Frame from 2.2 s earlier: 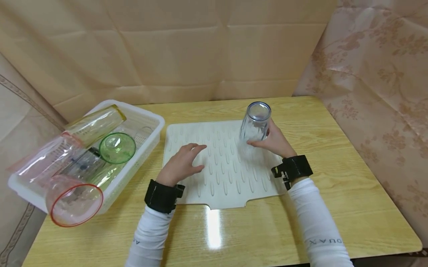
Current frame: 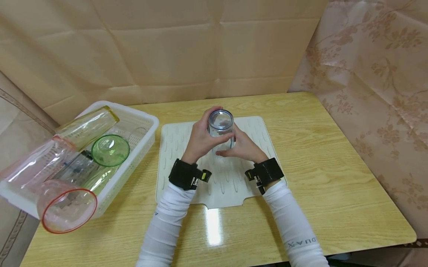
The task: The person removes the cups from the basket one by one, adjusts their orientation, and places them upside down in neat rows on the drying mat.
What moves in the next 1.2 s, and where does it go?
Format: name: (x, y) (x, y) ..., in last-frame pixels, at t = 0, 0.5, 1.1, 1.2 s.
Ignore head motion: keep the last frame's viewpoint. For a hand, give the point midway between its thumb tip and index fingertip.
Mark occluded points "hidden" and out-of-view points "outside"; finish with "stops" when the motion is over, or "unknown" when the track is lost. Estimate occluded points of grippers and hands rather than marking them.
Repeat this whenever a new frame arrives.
clear blue-tinted tumbler: (221, 130) (219, 133) (210, 133) (209, 134)
left hand: (227, 121) (226, 126) (216, 125) (215, 126)
right hand: (219, 135) (217, 137) (226, 135) (229, 135)

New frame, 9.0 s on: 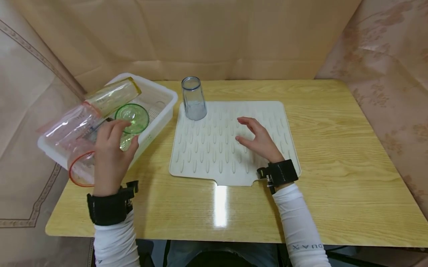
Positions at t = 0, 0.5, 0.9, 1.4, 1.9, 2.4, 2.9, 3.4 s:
pink tumbler with red rim: (88, 163) (88, 163) (88, 163) (90, 159) (90, 159) (86, 158) (107, 153) (130, 154)
left hand: (134, 130) (111, 143) (106, 156) (107, 159) (104, 160) (95, 161) (112, 158) (134, 160)

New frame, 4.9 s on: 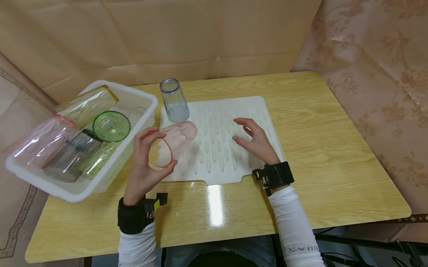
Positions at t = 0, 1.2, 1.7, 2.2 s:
pink tumbler with red rim: (173, 144) (194, 143) (201, 145) (204, 144)
left hand: (171, 150) (184, 148) (189, 149) (192, 149)
right hand: (235, 129) (225, 130) (219, 131) (218, 135)

